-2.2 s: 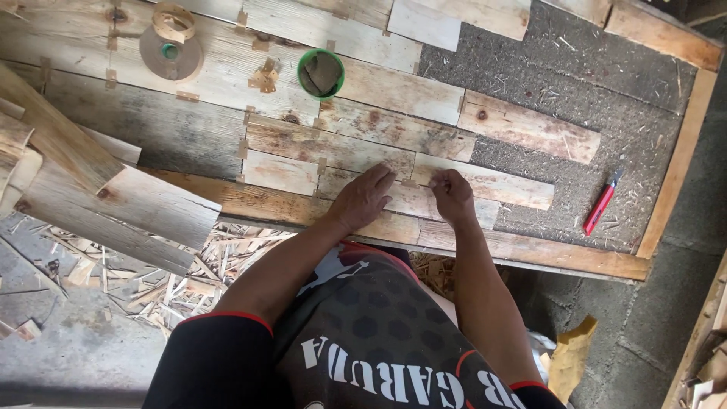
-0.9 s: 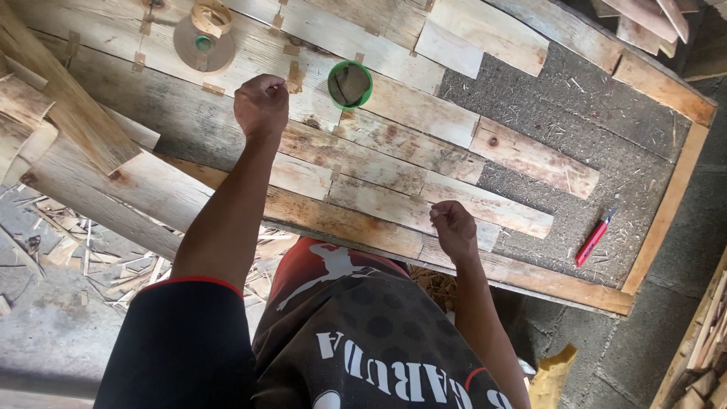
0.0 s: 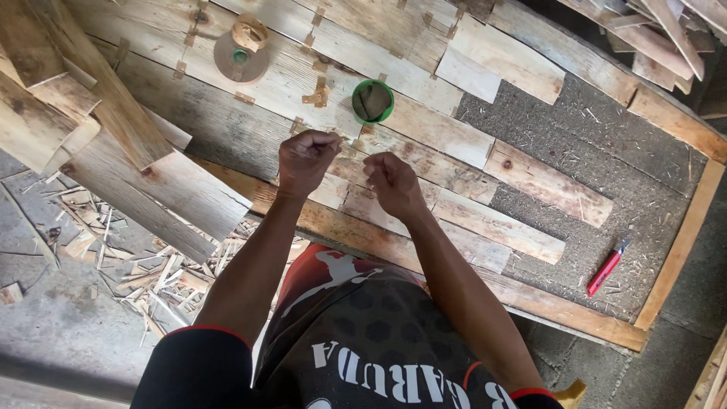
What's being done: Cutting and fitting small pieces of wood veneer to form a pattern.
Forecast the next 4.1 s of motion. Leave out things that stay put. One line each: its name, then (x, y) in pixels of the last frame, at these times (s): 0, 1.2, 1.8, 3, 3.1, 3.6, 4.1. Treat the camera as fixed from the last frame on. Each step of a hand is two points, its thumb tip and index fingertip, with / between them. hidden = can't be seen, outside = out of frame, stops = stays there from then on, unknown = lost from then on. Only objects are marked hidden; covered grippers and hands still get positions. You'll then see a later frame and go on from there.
small strip of brown paper tape: (344, 141) (389, 107) (384, 109) (394, 113) (387, 110) (389, 113) (395, 137)
left hand: (337, 143)/(336, 138) (375, 104)/(375, 87) (385, 107)/(370, 101) (385, 105)/(378, 82) (380, 104)/(373, 82) (378, 102)/(368, 79) (387, 131)/(374, 110)
right hand: (365, 171)/(366, 171) (395, 110)/(404, 105) (393, 109)/(407, 111) (403, 117)/(416, 110) (407, 122)/(419, 113) (395, 151)/(395, 108) (404, 145)/(410, 136)

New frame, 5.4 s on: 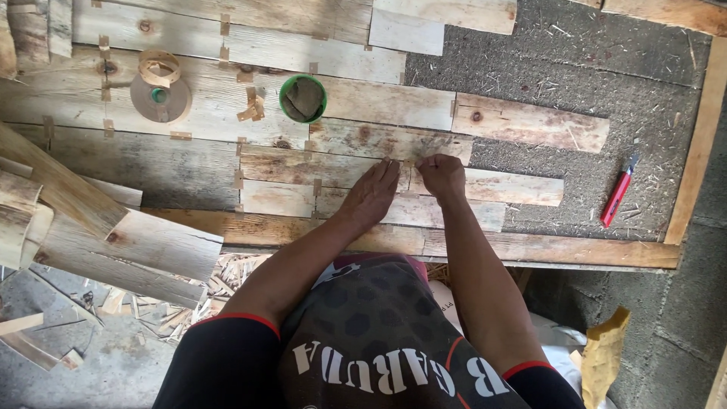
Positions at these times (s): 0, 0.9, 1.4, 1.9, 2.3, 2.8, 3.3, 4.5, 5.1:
small strip of brown paper tape: (408, 164) (408, 162) (410, 162) (407, 160) (408, 158) (402, 157) (399, 153) stops
left hand: (385, 190)/(395, 169) (396, 203)/(403, 169) (397, 205)/(403, 167) (402, 200)/(400, 163) (402, 196)/(400, 158) (400, 194)/(395, 153) (394, 193)/(394, 149) (388, 193)/(383, 156) (387, 194)/(384, 161)
right hand: (417, 162)/(423, 170) (420, 159)/(423, 165) (413, 160)/(432, 167) (413, 162)/(432, 168) (412, 160)/(431, 166) (403, 156)/(429, 160) stops

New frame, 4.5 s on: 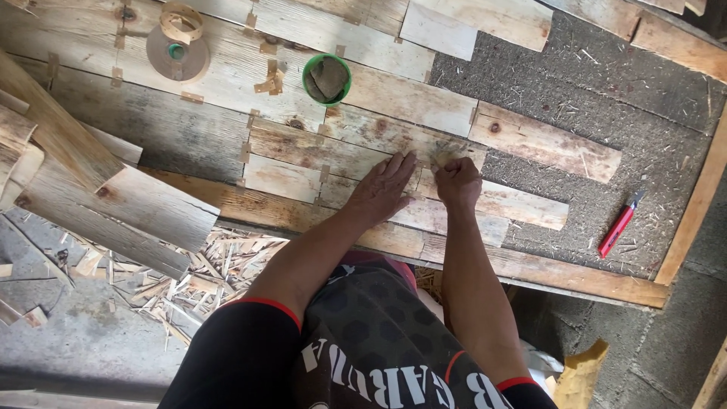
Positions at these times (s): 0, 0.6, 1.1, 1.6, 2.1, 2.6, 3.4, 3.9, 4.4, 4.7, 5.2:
red utility knife: (619, 226) (619, 226) (619, 226) (619, 226) (619, 226) (619, 226) (619, 226) (619, 226) (619, 226) (619, 226) (649, 208)
left hand: (411, 200)/(412, 162) (410, 201)/(413, 168) (405, 189)/(417, 171) (358, 232)/(334, 195) (349, 293)/(328, 279) (355, 296)/(352, 296) (344, 281)/(355, 285) (326, 257)/(337, 257) (327, 253)/(340, 259) (345, 267)/(350, 274) (345, 301)/(351, 303)
right hand: (433, 168)/(448, 171) (429, 166)/(449, 172) (489, 196)/(482, 201) (448, 311)/(451, 303) (496, 306)/(490, 310) (527, 279)/(518, 268) (510, 297)/(502, 288) (490, 297)/(483, 288) (569, 277)/(575, 269) (603, 253)/(641, 245) (610, 227)/(627, 229)

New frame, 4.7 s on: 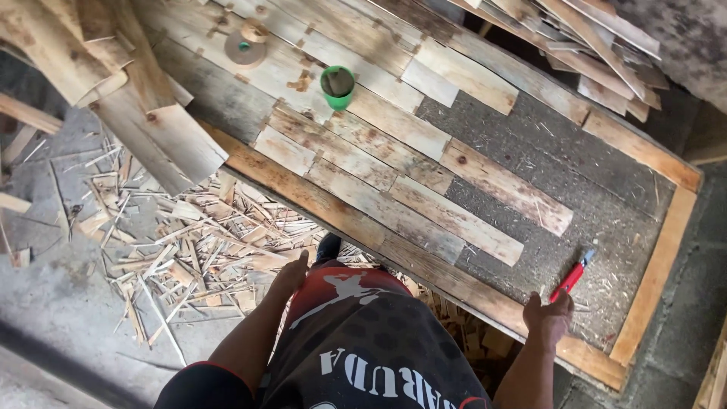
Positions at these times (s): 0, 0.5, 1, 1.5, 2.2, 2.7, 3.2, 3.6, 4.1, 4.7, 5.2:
red utility knife: (571, 277) (574, 262) (573, 265) (527, 237) (437, 183) (418, 174) (404, 177) (401, 179) (396, 176) (382, 169) (392, 176)
long stained veneer sheets: (48, 51) (48, 51) (48, 51) (48, 51) (48, 86) (37, 82) (51, 59) (70, 59) (58, 75) (27, 88) (107, 69)
left hand: (304, 251)/(307, 270) (294, 275)/(299, 287) (255, 238)/(269, 244) (225, 154)/(245, 159) (112, 136)/(112, 139) (77, 120)/(79, 129) (109, 92)/(97, 95) (124, 96)/(89, 83) (45, 110)/(51, 119) outside (93, 124)/(110, 113)
right hand: (534, 292)/(565, 288) (543, 277)/(558, 283) (562, 262)/(559, 272) (511, 248)/(522, 248) (427, 202)/(435, 191) (410, 194)/(416, 186) (398, 196)/(404, 186) (395, 198)/(401, 188) (391, 194)/(397, 184) (374, 190)/(377, 177) (383, 198)/(387, 181)

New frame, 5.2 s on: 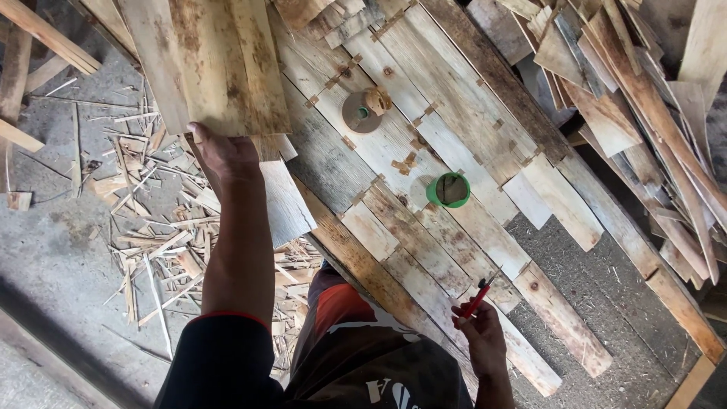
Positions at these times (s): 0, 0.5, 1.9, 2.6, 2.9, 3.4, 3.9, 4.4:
red utility knife: (477, 299) (477, 290) (475, 292) (498, 299) (516, 322) (575, 399) outside outside
short wide veneer piece with knots: hidden hidden outside outside (391, 64) (498, 281) (543, 373) outside
long stained veneer sheets: (222, 66) (220, 56) (207, 9) stops
left hand: (187, 127)/(203, 110) (210, 136)/(196, 142) outside (247, 21)/outside (294, 97)/(287, 77) (423, 246)/(422, 227) (474, 339)/(477, 324) (485, 362)/(476, 321)
right hand: (461, 319)/(469, 301) (461, 310)/(469, 292) (461, 311)/(468, 297) (471, 314)/(479, 302) (488, 315)/(482, 308) (561, 383)/(567, 367) outside outside

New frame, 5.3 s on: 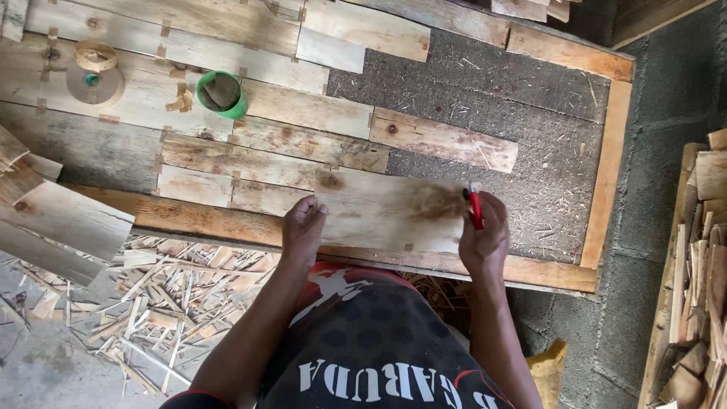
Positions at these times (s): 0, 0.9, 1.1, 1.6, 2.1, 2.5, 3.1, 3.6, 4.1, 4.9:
red utility knife: (475, 206) (508, 216) (513, 216) (514, 239) (555, 243) (550, 234) (545, 214) (539, 196) (510, 145) (489, 115)
short wide veneer piece with knots: (390, 211) (414, 218) (417, 216) (426, 239) (466, 223) (459, 216) (458, 208) (452, 184) (431, 133) (414, 105)
left hand: (326, 207)/(326, 203) (339, 214)/(325, 188) (341, 214)/(326, 190) (353, 234)/(344, 211) (382, 227)/(380, 217) (374, 217)/(373, 208) (377, 213)/(375, 211) (370, 206)/(365, 188) (354, 147)/(355, 142) (345, 123)/(336, 116)
right hand: (469, 208)/(470, 200) (495, 230)/(496, 214) (496, 229)/(497, 221) (494, 253)/(496, 246) (531, 253)/(536, 248) (524, 243)/(528, 240) (523, 226)/(527, 221) (518, 210)/(521, 203) (494, 160)/(499, 157) (477, 131)/(481, 130)

